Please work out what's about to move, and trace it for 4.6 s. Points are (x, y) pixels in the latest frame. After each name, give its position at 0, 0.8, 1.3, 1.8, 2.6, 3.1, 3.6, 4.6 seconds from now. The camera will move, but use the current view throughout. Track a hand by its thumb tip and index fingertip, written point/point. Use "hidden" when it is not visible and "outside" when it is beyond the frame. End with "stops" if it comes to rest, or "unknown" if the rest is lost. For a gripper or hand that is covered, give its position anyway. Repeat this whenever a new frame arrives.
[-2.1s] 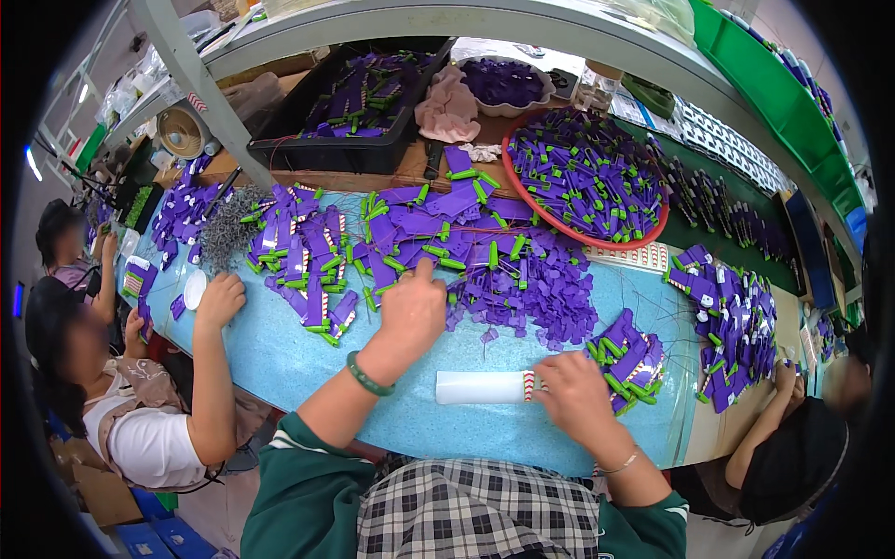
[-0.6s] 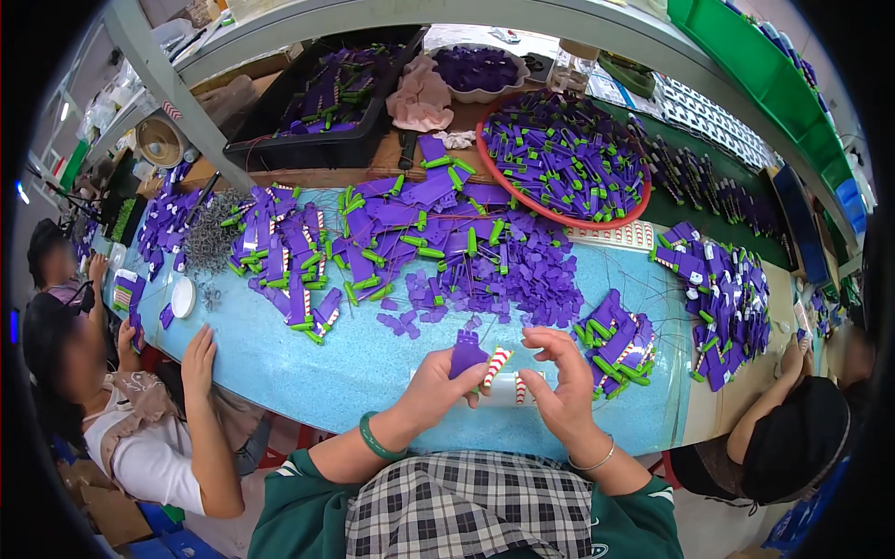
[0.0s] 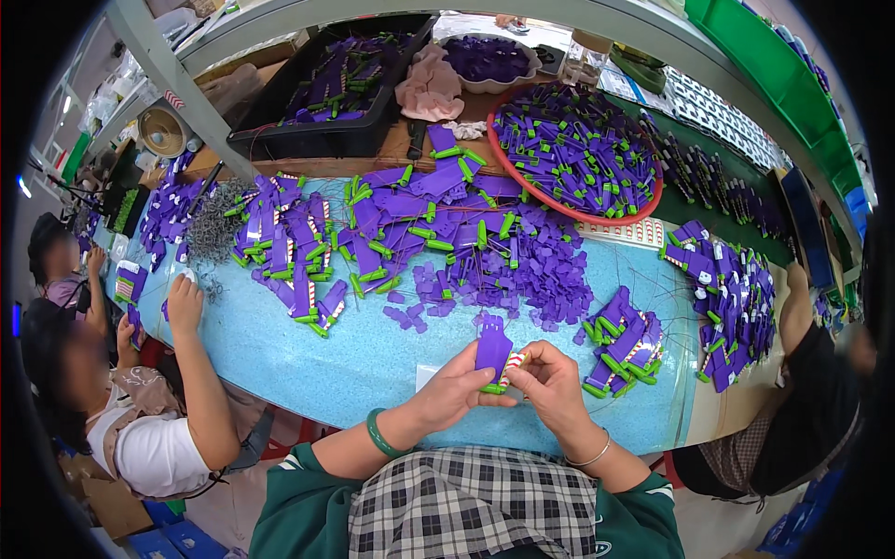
purple plastic panel with green end: (492, 355) (493, 358) (496, 368) (512, 387) (481, 352) (495, 391) (493, 401) (500, 375)
red and white striped sticker: (512, 368) (510, 369) (517, 374) (496, 394) (497, 352) (508, 394) (510, 388) (514, 379)
left hand: (493, 369)/(507, 341) (501, 385)/(511, 350) (505, 385)/(514, 367) (520, 384)/(499, 418) (486, 368)/(483, 350) (479, 394)/(491, 392) (479, 403)/(488, 396) (502, 379)/(508, 373)
right hand: (508, 371)/(514, 364) (506, 370)/(514, 368) (510, 373)/(524, 361) (499, 380)/(494, 380) (496, 385)/(496, 361) (510, 366)/(502, 374) (495, 388)/(503, 424) (504, 403)/(505, 388)

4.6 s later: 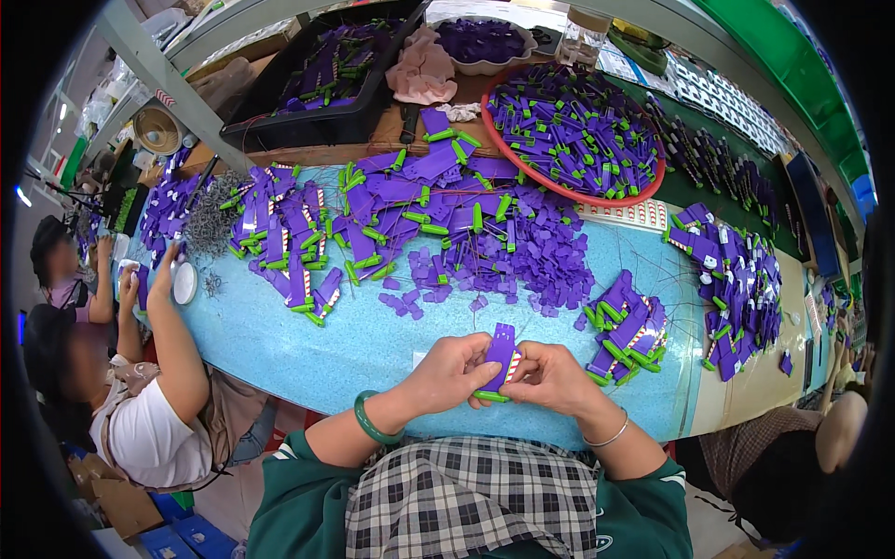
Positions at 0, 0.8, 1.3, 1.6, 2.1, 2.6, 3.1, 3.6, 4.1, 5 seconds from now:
purple plastic panel with green end: (498, 362) (548, 331) (517, 340) (513, 347) (525, 382) (500, 358) (500, 384) (429, 322) (505, 366) (455, 338)
red and white striped sticker: (513, 366) (563, 327) (530, 338) (527, 352) (522, 375) (490, 353) hidden hidden hidden (474, 340)
small green-tipped plastic part: hidden hidden (470, 300) (480, 326) (486, 372) (505, 357) hidden hidden hidden hidden
left hand: (500, 366)/(507, 360) (448, 290)/(453, 285) (467, 314)/(461, 298) (479, 346)/(480, 324) (481, 379)/(484, 370) (491, 370)/(496, 360) (480, 397)/(484, 390) (430, 317)/(437, 309) (514, 377)/(510, 368) (460, 316)/(478, 325)
right hand: (502, 391)/(504, 376) (543, 343)/(540, 320) (522, 359)/(518, 322) (520, 360)/(517, 331) (531, 392)/(512, 366) (499, 381)/(500, 344) (516, 385)/(521, 378) (585, 328)/(586, 325) (521, 363)/(528, 356) (627, 336)/(617, 291)

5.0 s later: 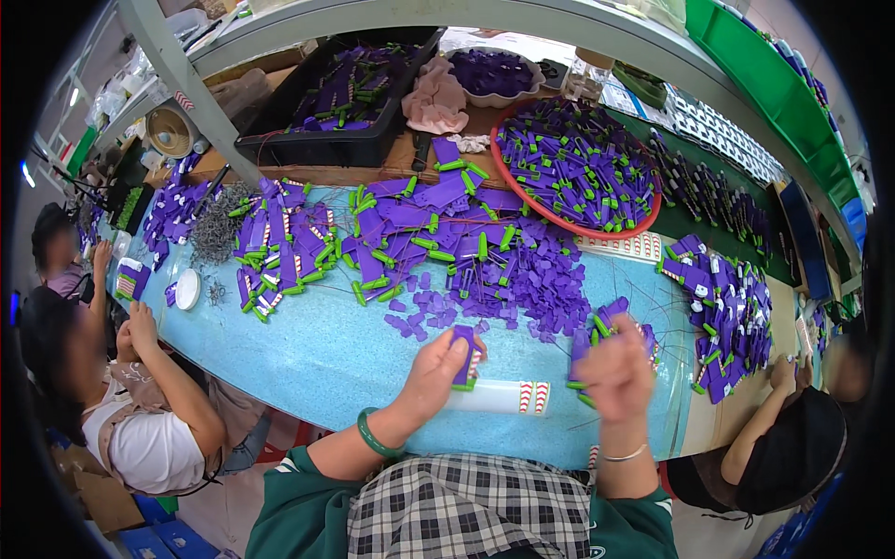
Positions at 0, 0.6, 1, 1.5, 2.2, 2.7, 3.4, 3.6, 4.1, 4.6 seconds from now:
purple plastic panel with green end: (464, 358) (605, 364) stops
purple plastic panel with green end: hidden hidden (452, 246) (375, 232) (417, 318) (464, 280) (469, 368) (471, 371) (467, 366) (464, 363)
red and white striped sticker: (475, 362) (594, 361) hidden hidden hidden hidden hidden hidden hidden hidden
red and white striped sticker: (541, 398) (541, 398) (541, 398) (541, 398) (541, 398) hidden hidden hidden hidden (493, 394)
left hand: (465, 339)/(481, 347) (469, 265)/(469, 249) (462, 255)/(467, 244) (325, 253)/(357, 240) (428, 326)/(434, 319) (478, 287)/(482, 281) (477, 377)/(489, 365) (471, 368)/(490, 363) (472, 373)/(476, 363) (476, 378)/(483, 368)
right hand: (622, 360)/(614, 319) (624, 346)/(633, 317) (592, 365)/(585, 350) (463, 381)/(448, 359) (518, 325)/(505, 301) (534, 396)/(539, 371) (509, 400)/(507, 386) (507, 396)/(505, 389) (499, 393)/(501, 385) (505, 393)/(509, 389)

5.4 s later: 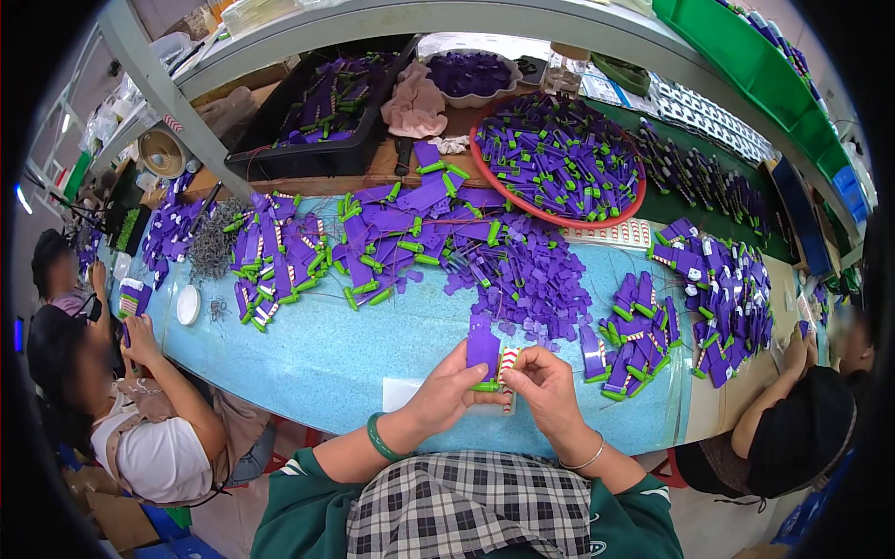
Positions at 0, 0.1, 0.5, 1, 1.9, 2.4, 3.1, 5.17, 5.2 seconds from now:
purple plastic panel with green end: (482, 351) (486, 354) (487, 354) (492, 366) (504, 391) (486, 387) (497, 404) (495, 396) (495, 396)
red and white striped sticker: (509, 363) (508, 363) (506, 364) (509, 376) (514, 403) (507, 391) (510, 390) hidden hidden
left hand: (487, 365)/(497, 341) (488, 367)/(502, 345) (490, 370)/(504, 348) (505, 385)/(512, 368) (503, 384)/(503, 392) (479, 396)/(478, 402) (481, 403)/(489, 402) (502, 407)/(503, 400) (502, 407)/(503, 400)
right hand: (504, 373)/(510, 371) (503, 374)/(509, 372) (501, 376)/(509, 372) (508, 379)/(519, 381) (525, 358)/(498, 352) (501, 368)/(499, 372) (504, 410)/(507, 435) (512, 406)/(512, 393) (509, 407)/(510, 397)

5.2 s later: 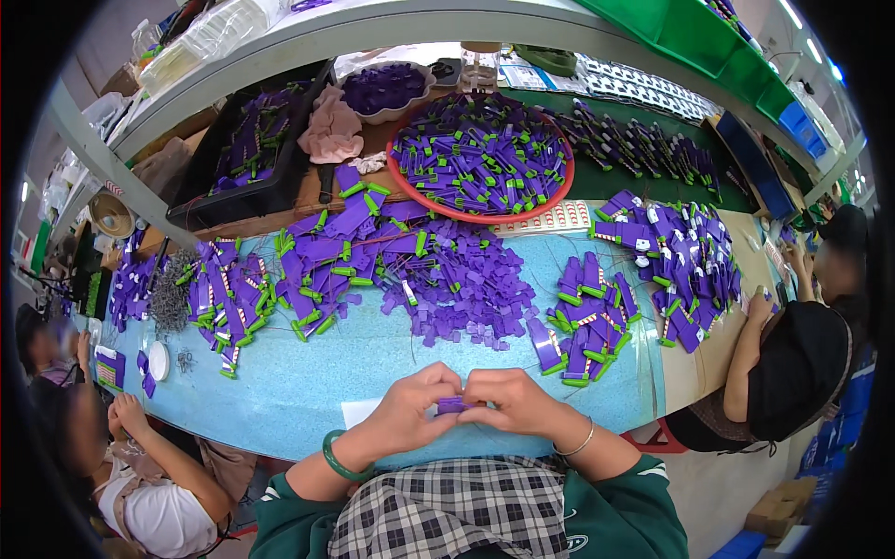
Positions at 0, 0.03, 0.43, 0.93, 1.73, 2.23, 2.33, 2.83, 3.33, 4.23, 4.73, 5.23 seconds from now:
purple plastic panel with green end: (452, 404) (452, 404) (378, 352) (462, 381) (435, 374) (552, 333) (562, 332) (554, 340) stops
purple plastic panel with green end: hidden hidden hidden hidden hidden hidden hidden hidden (393, 229) (320, 298) (405, 376) (432, 386)
red and white striped sticker: hidden hidden hidden hidden (444, 377) (566, 333) hidden hidden hidden hidden hidden hidden
red and white striped sticker: hidden hidden (465, 405) (465, 405) (465, 405) (465, 405) (465, 405) (465, 405) (465, 405) (465, 405) (457, 413) (447, 396)
left hand: (457, 414)/(457, 408) (457, 414)/(457, 407) (390, 351)/(390, 343) (467, 390)/(466, 381) (432, 354)/(449, 361) (424, 276)/(425, 255) (399, 258)/(405, 242) (408, 249)/(406, 236) (405, 245)/(405, 232) (294, 296)/(299, 293) (418, 385)/(417, 372) (453, 399)/(454, 393)
right hand: (467, 412)/(464, 399) (465, 413)/(464, 403) (513, 329)/(520, 317) (472, 380)/(480, 376) (555, 341)/(514, 315) (556, 336)/(565, 296) (583, 318)/(595, 281) (466, 400)/(460, 381) (466, 402)/(463, 390) (466, 398)/(465, 389) (463, 399)/(459, 396) (462, 386)/(459, 375)

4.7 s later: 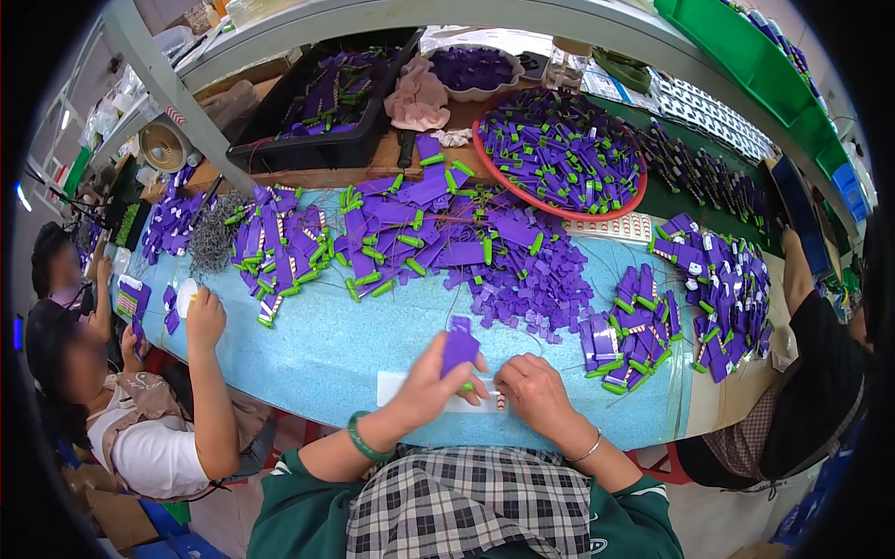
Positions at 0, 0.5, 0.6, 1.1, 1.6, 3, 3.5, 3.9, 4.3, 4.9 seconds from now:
purple plastic panel with green end: (459, 352) (481, 368) (473, 354) (473, 353) (472, 354) (485, 350) (486, 353) (492, 362) (498, 388) (488, 385)
red and white striped sticker: (501, 398) (504, 377) (503, 364) (500, 364) (495, 358) (505, 356) (503, 360) (507, 367) (494, 388) (504, 379)
left hand: (470, 364)/(471, 350) (499, 384)/(501, 379) (494, 369)/(495, 369) (495, 366)/(494, 364) (495, 368)/(495, 358) (487, 362)/(502, 342) (500, 376)/(506, 352) (503, 380)/(512, 362) (500, 363)/(513, 392) (495, 383)/(492, 374)
right hand: (505, 386)/(502, 383) (514, 372)/(514, 360) (515, 361)/(521, 344) (506, 368)/(506, 363) (501, 372)/(505, 367) (499, 366)/(507, 363) (498, 368)/(508, 367) (508, 369)/(520, 373) (481, 400)/(487, 347) (531, 350)/(508, 343)

